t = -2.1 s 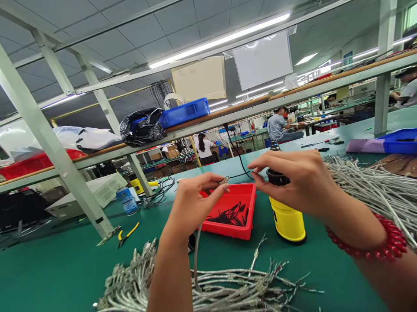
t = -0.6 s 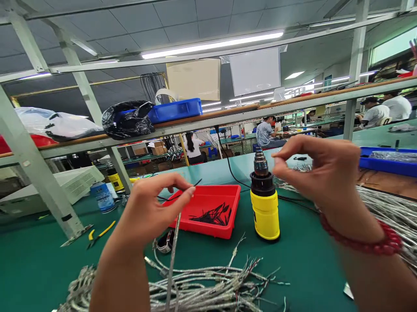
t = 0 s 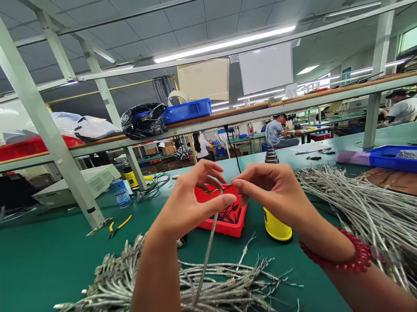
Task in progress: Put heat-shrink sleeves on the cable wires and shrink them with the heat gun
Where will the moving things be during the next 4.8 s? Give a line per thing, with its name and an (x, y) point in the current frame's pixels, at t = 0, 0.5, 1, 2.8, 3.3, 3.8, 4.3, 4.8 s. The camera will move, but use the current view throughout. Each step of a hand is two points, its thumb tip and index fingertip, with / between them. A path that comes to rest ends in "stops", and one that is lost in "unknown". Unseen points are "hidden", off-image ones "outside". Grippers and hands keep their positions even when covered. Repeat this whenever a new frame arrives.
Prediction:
silver braided cable: (208, 251) (208, 249) (197, 252) hidden hidden hidden hidden hidden
left hand: (230, 194)/(225, 181) (219, 191)/(221, 197) (203, 189)/(202, 196) unknown
right hand: (228, 191)/(233, 190) (229, 192)/(233, 189) (232, 181)/(231, 179) unknown

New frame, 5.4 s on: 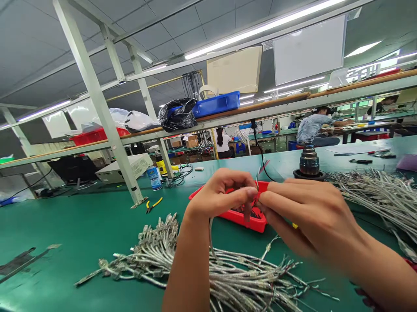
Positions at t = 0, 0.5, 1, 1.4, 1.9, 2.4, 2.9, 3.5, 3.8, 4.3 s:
silver braided cable: (211, 236) (214, 226) (220, 235) (219, 239) (188, 229) (190, 223) (218, 229) (224, 236) (227, 239) (231, 250)
left hand: (267, 196)/(251, 204) (247, 172)/(239, 184) (264, 182)/(256, 196) (262, 192)/(258, 206) (216, 174)/(214, 185) (202, 165)/(201, 176) (238, 174)/(242, 176) (247, 180)/(245, 182) (250, 185)/(251, 184) (263, 210)/(252, 198)
right hand: (264, 203)/(270, 220) (240, 241)/(245, 263) (267, 184)/(264, 189) (268, 184)/(277, 198) (288, 173)/(298, 179) (248, 211)/(246, 210) (244, 213)/(252, 226) (255, 179)/(256, 171) (260, 173)/(256, 176) (266, 179)/(261, 202)

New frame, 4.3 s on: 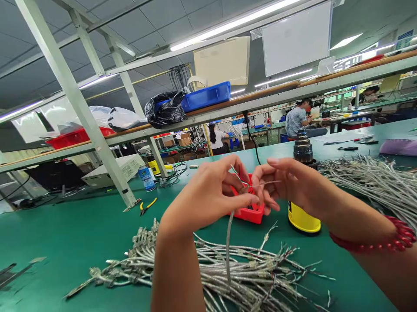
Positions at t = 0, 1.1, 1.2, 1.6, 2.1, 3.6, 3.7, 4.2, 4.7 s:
silver braided cable: (228, 244) (202, 252) (204, 251) (204, 246) (220, 225) (239, 212) (239, 213) (239, 213) (251, 219)
black heat-shrink sleeve: hidden hidden hidden hidden hidden (285, 142) (285, 142) (275, 143) (280, 148)
left hand: (260, 200)/(248, 189) (262, 207)/(251, 205) (264, 206)/(252, 204) (261, 203)/(250, 203) (249, 174)/(244, 174) (274, 151)/(272, 156) (274, 151)/(272, 157) (271, 141)/(279, 144) (251, 132)/(273, 122)
right hand: (261, 167)/(258, 191) (266, 204)/(274, 213) (269, 203)/(277, 212) (267, 197)/(272, 210) (295, 140)/(292, 133) (299, 130)/(289, 134) (298, 129)/(288, 134) (284, 138)/(280, 135) (284, 140)/(281, 141)

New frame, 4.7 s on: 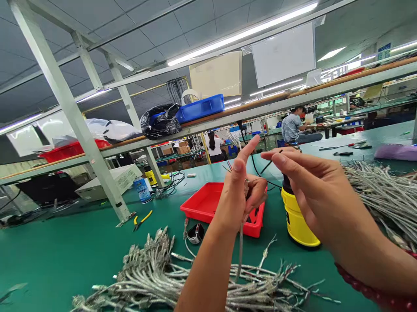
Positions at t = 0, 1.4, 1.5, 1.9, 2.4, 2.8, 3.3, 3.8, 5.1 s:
silver braided cable: (241, 243) (259, 179) (260, 178) (259, 170) (221, 239) (217, 249) (219, 254) (216, 255) (218, 251)
black heat-shrink sleeve: (267, 166) (269, 159) (271, 159) (273, 158) (263, 158) (276, 159) (279, 168) (280, 167) (278, 171)
left hand: (236, 152)/(262, 136) (260, 181)/(261, 192) (264, 180)/(264, 191) (268, 176)/(270, 184) (256, 169)/(252, 182) (253, 174)/(250, 185) (260, 180)/(256, 182) (258, 182)/(261, 186) (256, 182)/(259, 186)
right hand: (270, 158)/(268, 158) (253, 175)/(264, 176) (255, 174)/(266, 177) (259, 170)/(266, 175) (256, 175)/(260, 169) (261, 168)/(264, 165) (263, 174)/(268, 171) (262, 171)/(267, 177) (259, 175)/(262, 178)

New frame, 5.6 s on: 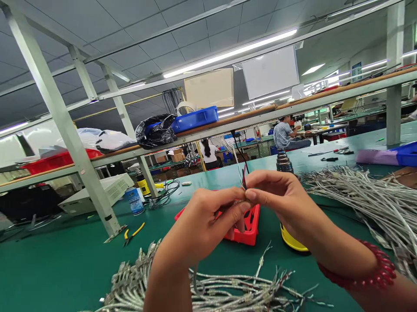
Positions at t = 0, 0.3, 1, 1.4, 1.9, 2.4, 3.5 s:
silver braided cable: (195, 273) (198, 264) (211, 255) (235, 243) (227, 241) (228, 244) (234, 244)
black heat-shrink sleeve: (245, 176) (245, 175) (245, 173) (248, 174) (248, 174) (250, 176) (265, 166)
left hand: (248, 203)/(250, 219) (248, 201)/(248, 219) (249, 195)/(251, 209) (246, 187)/(247, 199) (243, 189)/(241, 199) (244, 192)/(242, 201) (246, 197)/(243, 193)
right hand: (243, 197)/(247, 191) (241, 197)/(247, 198) (241, 190)/(245, 180) (242, 189)/(248, 179) (241, 194)/(248, 182) (241, 188)/(243, 188) (258, 169)/(259, 172)

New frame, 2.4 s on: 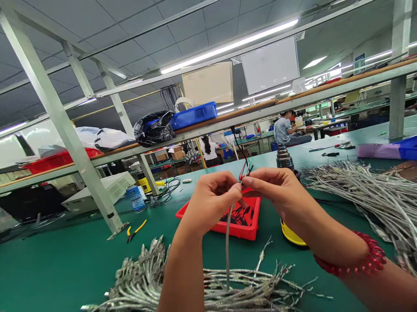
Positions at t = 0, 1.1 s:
black heat-shrink sleeve: (249, 172) (265, 162)
left hand: (243, 188)/(241, 198) (246, 194)/(242, 189)
right hand: (240, 184)/(243, 184) (258, 165)/(258, 168)

